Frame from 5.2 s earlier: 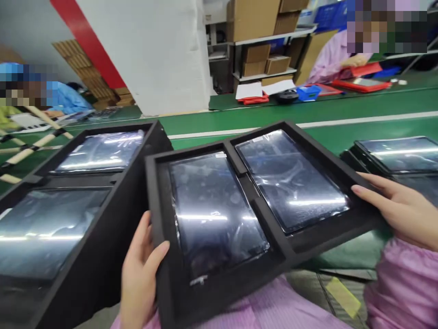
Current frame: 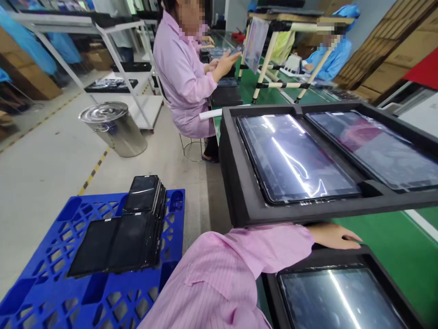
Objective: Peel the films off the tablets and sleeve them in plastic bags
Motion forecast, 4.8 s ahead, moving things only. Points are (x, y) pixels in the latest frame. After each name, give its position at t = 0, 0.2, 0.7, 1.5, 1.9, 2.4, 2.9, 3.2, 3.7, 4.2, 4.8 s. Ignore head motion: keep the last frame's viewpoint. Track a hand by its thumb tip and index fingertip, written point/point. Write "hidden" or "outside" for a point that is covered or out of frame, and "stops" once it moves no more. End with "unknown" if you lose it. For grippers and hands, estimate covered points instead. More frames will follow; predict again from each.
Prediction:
clear protective film: (337, 303) (337, 303) (337, 303) (337, 303) (337, 303) (337, 303) (337, 303) (337, 303) (342, 327) (329, 296) (330, 297)
left hand: (360, 250)/(362, 243) (359, 247)/(360, 242) (342, 251)/(349, 249) (331, 255)/(330, 241) (336, 257)/(337, 243) (334, 256)/(342, 243) (279, 298)/(291, 309) (281, 301)/(290, 311) (285, 293)/(284, 296) (276, 274)/(273, 277) (275, 290)/(276, 295)

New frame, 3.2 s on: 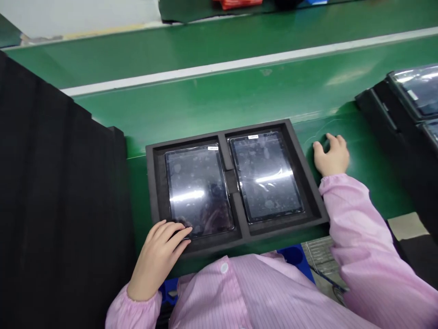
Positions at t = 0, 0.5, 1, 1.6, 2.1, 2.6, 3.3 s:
clear protective film: (199, 191) (198, 187) (181, 188) (182, 189) (196, 185) (223, 190) (214, 192)
left hand: (186, 236)/(191, 229) (179, 232)/(182, 233) (166, 237)/(168, 242) (179, 240)/(182, 241) (204, 241)/(211, 232) (208, 246)/(215, 238) (209, 245)/(215, 237)
right hand: (314, 144)/(327, 136) (315, 144)/(327, 135) (319, 136)/(320, 131) (213, 145)/(213, 160) (204, 156)/(204, 156) (224, 152)/(229, 153) (224, 154)/(231, 156)

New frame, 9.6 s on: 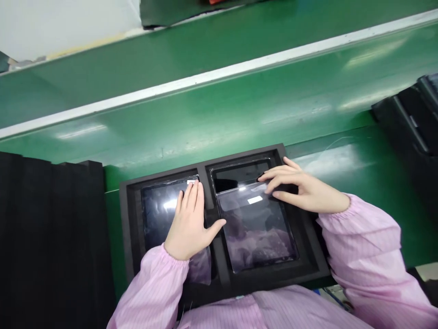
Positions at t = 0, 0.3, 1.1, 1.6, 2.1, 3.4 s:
clear protective film: (255, 224) (256, 226) (267, 232) (243, 233) (222, 222) (250, 227)
left hand: (221, 216)/(203, 181) (224, 214)/(204, 182) (224, 216)/(200, 182) (229, 220)/(196, 183) (231, 220)/(197, 182) (222, 216)/(200, 181)
right hand: (273, 193)/(266, 195) (283, 210)/(271, 208) (282, 212)/(258, 179) (253, 176)/(243, 164) (252, 171)/(246, 169) (256, 168)/(249, 162)

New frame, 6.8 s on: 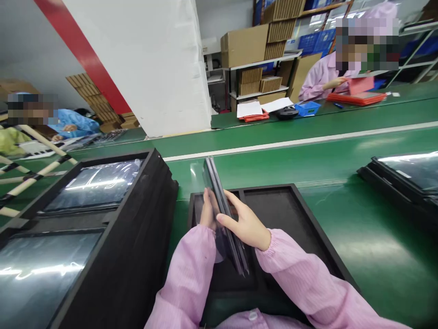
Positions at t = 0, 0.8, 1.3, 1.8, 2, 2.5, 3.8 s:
black tablet: (220, 218) (223, 209) (216, 210) (210, 211) (213, 210) (215, 208) (219, 205)
black tablet: (229, 216) (239, 207) (223, 207) (217, 210) (219, 209) (221, 207) (226, 204)
clear protective film: (216, 218) (222, 209) (213, 210) (206, 211) (209, 210) (211, 208) (214, 206)
right hand: (215, 215)/(215, 188) (238, 227)/(237, 182) (219, 241)/(223, 188) (222, 271)/(214, 200) (225, 270)/(215, 200) (230, 260)/(217, 200) (232, 229)/(218, 196)

